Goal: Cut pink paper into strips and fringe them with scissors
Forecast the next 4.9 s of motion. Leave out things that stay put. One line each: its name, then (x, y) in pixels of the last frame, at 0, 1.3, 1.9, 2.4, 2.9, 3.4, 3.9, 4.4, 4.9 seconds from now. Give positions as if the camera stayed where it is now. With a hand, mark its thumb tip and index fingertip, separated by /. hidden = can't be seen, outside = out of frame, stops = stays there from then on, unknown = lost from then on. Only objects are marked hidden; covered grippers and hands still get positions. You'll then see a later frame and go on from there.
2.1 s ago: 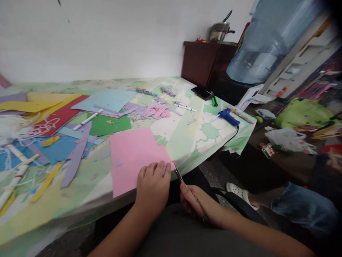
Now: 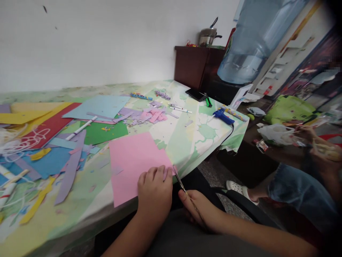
pink paper sheet: (136, 161) (139, 160) (140, 161) (141, 162) (140, 163) (139, 162) (149, 162) (127, 165) (163, 149)
gold-handled scissors: (184, 190) (185, 196) (184, 193) (183, 192) (181, 187) (182, 191) (209, 171) (154, 146) (174, 155)
left hand: (169, 178)/(172, 169) (164, 178)/(165, 168) (167, 180)/(168, 170) (170, 182)/(172, 174) (172, 184)/(174, 176) (166, 183)/(169, 172) (161, 191)/(172, 185) (97, 220)/(104, 206) (153, 175)/(162, 181)
right hand: (179, 190)/(185, 210) (181, 199)/(190, 214) (179, 192)/(184, 212) (175, 192)/(180, 210) (177, 184)/(177, 210) (174, 188)/(178, 209) (199, 179)/(206, 181) (155, 156)/(157, 148) (174, 160)/(182, 157)

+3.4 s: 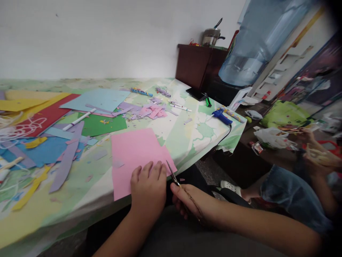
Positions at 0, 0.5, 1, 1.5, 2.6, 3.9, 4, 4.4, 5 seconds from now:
pink paper sheet: (137, 156) (148, 155) (125, 157) (162, 144) (169, 153) (169, 147) stops
gold-handled scissors: (178, 185) (205, 167) (153, 140) (172, 150) (185, 179) (174, 165) (174, 167) (174, 171) (168, 168)
left hand: (163, 177)/(167, 166) (157, 183)/(169, 178) (93, 208)/(100, 196) (150, 168)/(159, 175) (156, 174)/(158, 180) (152, 155)/(153, 163) (152, 155)/(153, 163) (150, 155)/(152, 164) (152, 159)/(152, 169)
right hand: (171, 182)/(173, 202) (196, 174)/(202, 177) (153, 150)/(156, 142) (172, 155)/(180, 153) (190, 173)/(200, 197) (173, 158)/(181, 185) (172, 159)/(180, 185) (172, 166)/(181, 191) (163, 165)/(171, 187)

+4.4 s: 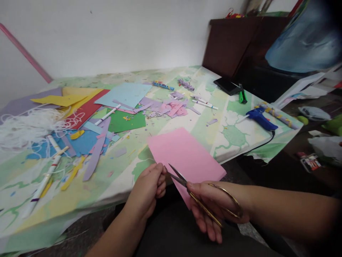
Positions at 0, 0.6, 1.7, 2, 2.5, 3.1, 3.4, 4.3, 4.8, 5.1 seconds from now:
pink paper sheet: (183, 158) (184, 156) (183, 151) (183, 151) (183, 151) (182, 150) (186, 149) (189, 145) (184, 143) (181, 144)
gold-handled scissors: (189, 188) (182, 182) (178, 177) (179, 177) (178, 178) (177, 178) (178, 175) (180, 165) (179, 167) (176, 165)
left hand: (164, 163)/(165, 174) (165, 167)/(165, 180) (167, 166)/(169, 178) (168, 166)/(169, 177) (168, 168)/(166, 177) (165, 165)/(165, 175) (152, 150)/(156, 151) (164, 141)/(165, 143) (160, 140)/(159, 145) (159, 141)/(158, 146)
right hand: (187, 179)/(194, 216) (177, 177)/(183, 206) (174, 175)/(179, 205) (174, 176)/(180, 205) (172, 180)/(176, 201) (166, 183)/(174, 199) (168, 179)/(179, 200) (173, 166)/(182, 188) (177, 161)/(180, 185) (173, 160)/(175, 182)

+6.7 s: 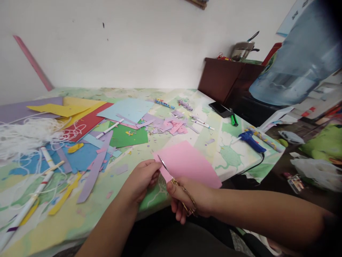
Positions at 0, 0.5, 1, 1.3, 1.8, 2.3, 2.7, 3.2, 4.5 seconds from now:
pink paper sheet: (187, 167) (186, 166) (184, 162) (186, 167) (187, 167) (191, 176) stops
gold-handled scissors: (175, 181) (173, 182) (171, 178) (170, 174) (167, 167) (166, 159) (183, 138) (168, 141) (165, 145)
narrow pink paper strip: hidden hidden hidden hidden hidden (156, 168) (155, 158) (151, 153) (156, 146)
left hand: (162, 163)/(155, 173) (161, 163)/(153, 174) (158, 162)/(152, 173) (160, 164)/(153, 176) (161, 166)/(156, 176) (159, 160)/(154, 166) (157, 144)/(157, 148) (156, 139)/(157, 141) (160, 142)/(161, 148)
right hand: (167, 181)/(174, 208) (161, 188)/(172, 206) (163, 182)/(172, 201) (167, 175)/(168, 195) (157, 170)/(163, 184) (169, 165)/(176, 164) (180, 147)/(186, 147) (165, 153)/(171, 146) (164, 156)/(171, 151)

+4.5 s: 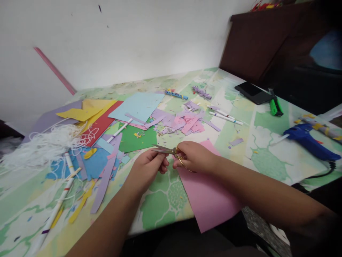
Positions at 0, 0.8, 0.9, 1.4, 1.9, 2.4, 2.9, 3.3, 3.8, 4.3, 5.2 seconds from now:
narrow pink paper strip: (161, 157) (161, 159) (161, 158) (161, 155) (162, 155) (162, 156) (160, 161) (158, 164) (157, 171) (157, 168) (161, 165)

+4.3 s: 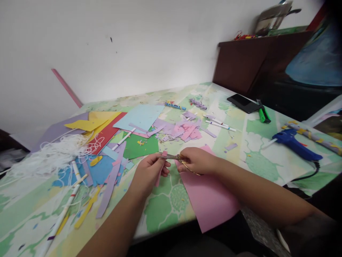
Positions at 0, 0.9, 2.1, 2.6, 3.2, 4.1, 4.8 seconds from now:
narrow pink paper strip: (161, 170) (164, 167) (164, 174) (165, 172) (164, 160) stops

